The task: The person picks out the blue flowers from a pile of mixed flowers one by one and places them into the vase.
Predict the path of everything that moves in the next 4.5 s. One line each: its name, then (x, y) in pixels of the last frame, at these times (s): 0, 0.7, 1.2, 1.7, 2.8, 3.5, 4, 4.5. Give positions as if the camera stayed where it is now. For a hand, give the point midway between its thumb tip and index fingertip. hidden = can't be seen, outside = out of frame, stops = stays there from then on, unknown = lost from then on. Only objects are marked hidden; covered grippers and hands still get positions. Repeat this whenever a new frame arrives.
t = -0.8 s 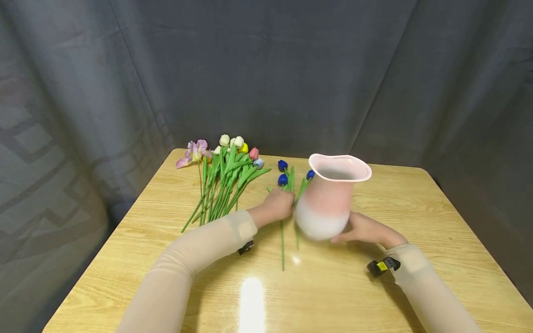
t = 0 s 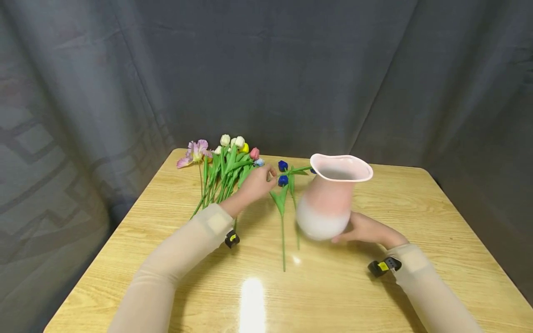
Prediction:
blue tulip: (278, 175) (278, 148) (295, 159) (296, 159) (328, 172) (348, 167) hidden hidden
left hand: (278, 178) (275, 157) (289, 173) (290, 173) (292, 172) (271, 205) (276, 204) (276, 205)
right hand: (334, 227) (334, 227) (343, 218) unknown

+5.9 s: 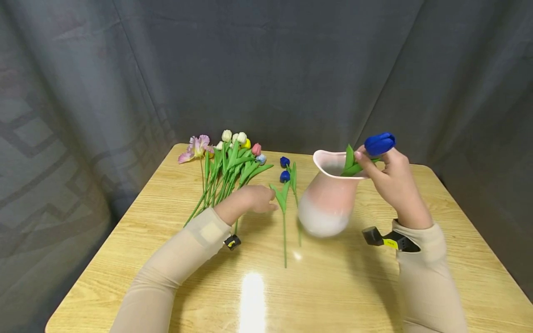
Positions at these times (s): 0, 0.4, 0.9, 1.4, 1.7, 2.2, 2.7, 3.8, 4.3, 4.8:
blue tulip: (354, 168) (331, 167) stops
blue tulip: (284, 213) (284, 213) (284, 213) (284, 213) (284, 213) (284, 212) (278, 208) (280, 161) (287, 175) (294, 181)
right hand: (363, 153) (376, 158) (355, 199) (340, 220) (339, 223) (339, 223) (339, 222) (340, 223) (358, 199) (367, 188)

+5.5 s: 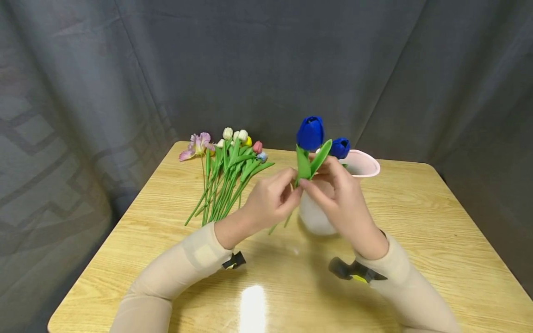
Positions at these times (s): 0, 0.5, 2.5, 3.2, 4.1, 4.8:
blue tulip: (303, 180) (308, 179) (413, 154) (368, 164) (353, 167) (327, 156)
left hand: (304, 187) (305, 188) (281, 202) stops
right hand: (308, 172) (315, 174) (441, 139) (377, 146) (366, 159) (368, 155)

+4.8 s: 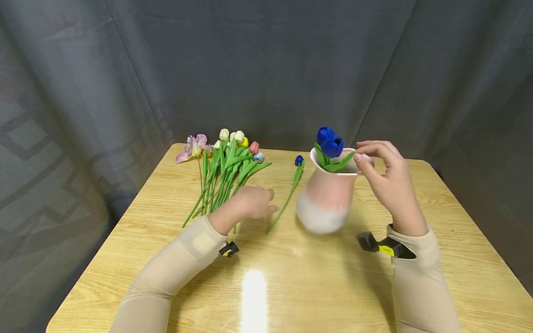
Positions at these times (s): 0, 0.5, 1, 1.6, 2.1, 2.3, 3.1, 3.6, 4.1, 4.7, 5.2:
blue tulip: (291, 192) (291, 192) (291, 192) (291, 192) (291, 192) (291, 192) (286, 188) (270, 140) (287, 174) (302, 188) (303, 186)
left hand: (278, 203) (277, 203) (276, 206) (278, 206) (286, 194) (287, 196) (284, 190) (269, 162) (282, 192) (294, 201) (296, 200)
right hand: (362, 153) (388, 148) (346, 204) (339, 222) (339, 221) (338, 221) (337, 221) (338, 222) (341, 222) (421, 168) (346, 169)

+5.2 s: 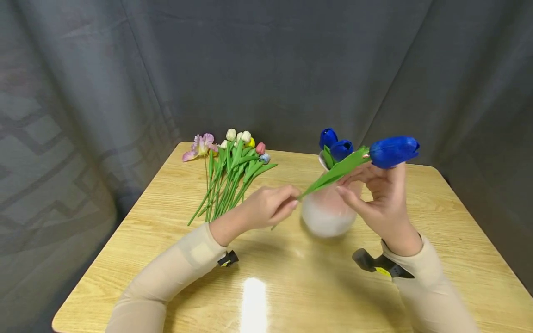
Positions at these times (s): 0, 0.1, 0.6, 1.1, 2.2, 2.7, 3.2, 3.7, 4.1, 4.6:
blue tulip: (311, 189) (311, 189) (317, 190) (330, 188) hidden hidden hidden (462, 148) (429, 139) (394, 141)
left hand: (303, 202) (303, 202) (307, 204) (300, 192) (278, 207) stops
right hand: (355, 174) (345, 177) (318, 194) (324, 192) unknown

